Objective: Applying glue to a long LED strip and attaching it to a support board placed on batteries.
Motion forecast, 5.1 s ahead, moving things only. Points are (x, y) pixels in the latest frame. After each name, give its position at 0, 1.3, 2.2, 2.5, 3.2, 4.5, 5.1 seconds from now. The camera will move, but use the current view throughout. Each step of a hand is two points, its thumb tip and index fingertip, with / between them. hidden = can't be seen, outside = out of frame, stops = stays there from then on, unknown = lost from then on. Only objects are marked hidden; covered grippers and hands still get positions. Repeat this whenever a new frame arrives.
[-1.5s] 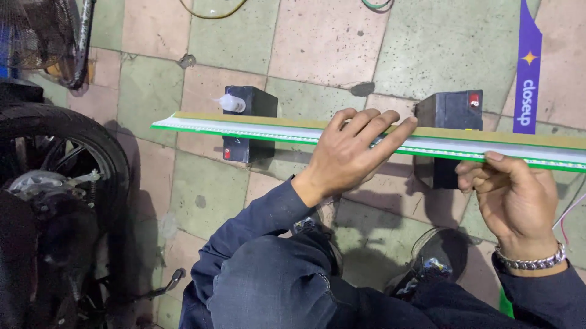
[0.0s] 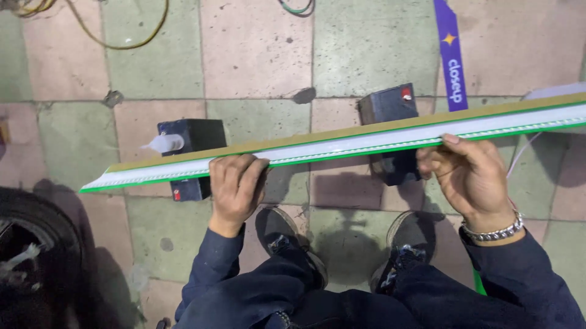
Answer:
long green-edged board with LED strip: (343, 143) (379, 155) (370, 156) (366, 155) (360, 144) (357, 145) (355, 146)
left hand: (268, 168)/(265, 157) (263, 165)/(260, 163) (259, 165)/(256, 167) (261, 164)/(258, 165) (281, 158)/(279, 159) stops
right hand: (452, 141)/(437, 134) (438, 159)/(434, 159) (438, 161)/(435, 161) (433, 157)/(432, 155) (410, 145)/(404, 145) (403, 148)/(400, 147) (403, 146)/(402, 149)

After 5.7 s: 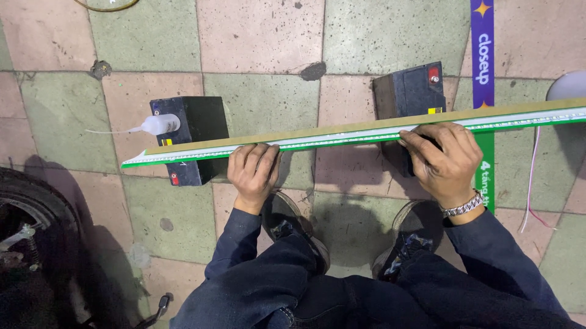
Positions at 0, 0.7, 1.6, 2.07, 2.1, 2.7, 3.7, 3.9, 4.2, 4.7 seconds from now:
long green-edged board with LED strip: (357, 133) (357, 132) (362, 141) (359, 139) (359, 139) (312, 142) (329, 147) (338, 148) (352, 148) (350, 147)
small glue bottle with thin nozzle: (161, 124) (161, 124) (161, 124) (161, 124) (161, 124) (161, 124) (375, 171) (381, 185) (386, 182) (400, 190)
left hand: (279, 146)/(277, 148) (279, 148)/(276, 147) (279, 155)/(276, 156) (278, 154)/(276, 155) (277, 154)/(276, 155) (280, 157)/(278, 151) (283, 163)/(286, 158) (280, 165)/(280, 163) (279, 165)/(278, 164) (278, 160)/(275, 162)
right hand: (407, 134)/(405, 137) (407, 133)/(405, 135) (404, 141)/(402, 140) (403, 140)/(404, 138) (403, 140)/(404, 137) (285, 145)/(272, 114) (366, 191)/(365, 158) (370, 203)/(372, 177) (373, 194)/(374, 173) (390, 204)/(393, 176)

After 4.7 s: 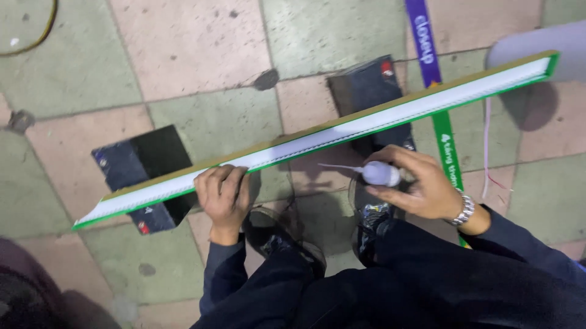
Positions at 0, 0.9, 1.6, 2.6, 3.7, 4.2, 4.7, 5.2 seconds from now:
long green-edged board with LED strip: (320, 137) (298, 140) (296, 142) (294, 144) (300, 142) (302, 140) (318, 135) (299, 140)
small glue bottle with thin nozzle: (380, 174) (374, 164) (374, 165) (373, 165) (400, 148) (405, 143) (402, 149) (410, 150)
left hand: (248, 166)/(246, 169) (245, 166)/(243, 163) (248, 167)/(245, 164) (247, 167)/(245, 164) (246, 169)/(242, 166) (246, 171)/(241, 165) (244, 170)/(240, 164) (246, 174)/(235, 164)
right hand: (372, 188)/(369, 160) (362, 179)/(362, 153) (362, 179)/(364, 154) (361, 179)/(364, 155) (387, 167)/(389, 138) (390, 161)/(394, 132) (386, 163)/(390, 139) (395, 169)/(397, 140)

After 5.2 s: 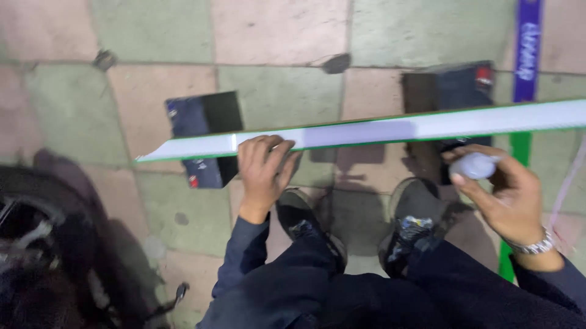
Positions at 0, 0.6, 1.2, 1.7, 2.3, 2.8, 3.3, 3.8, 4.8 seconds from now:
long green-edged board with LED strip: (362, 132) (328, 132) (299, 117) (288, 134) (288, 137) (289, 140) (291, 145) stops
small glue bottle with thin nozzle: (473, 166) (420, 133) (289, 149) (277, 166) (274, 167) (272, 168) (264, 174) (253, 178) (249, 177)
left hand: (298, 153)/(291, 142) (169, 179)/(139, 169) (165, 155)/(154, 143) (165, 160)/(157, 146) (163, 158)/(155, 149) (164, 161)/(157, 150) (166, 159)/(160, 152) (160, 155)/(158, 151) (161, 155)/(158, 154)
right hand: (451, 182)/(462, 153) (405, 161)/(393, 119) (275, 173)/(267, 140) (267, 186)/(261, 153) (263, 186)/(259, 153) (260, 186)/(258, 154) (252, 191)/(249, 156) (236, 194)/(242, 161) (238, 188)/(234, 159)

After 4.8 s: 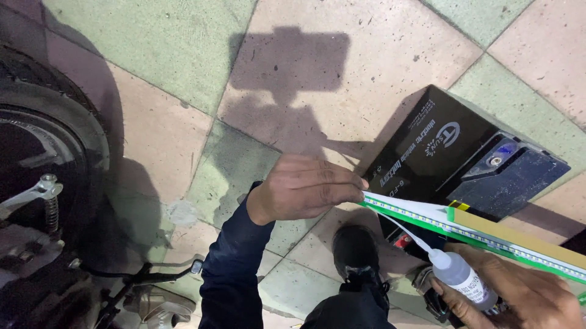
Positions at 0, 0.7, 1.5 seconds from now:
long green-edged board with LED strip: (485, 234) (497, 242) (508, 244)
small glue bottle with thin nozzle: (463, 279) (537, 206) (521, 192)
right hand: (446, 289)/(457, 249) (513, 227)/(561, 191) (469, 255)/(493, 239)

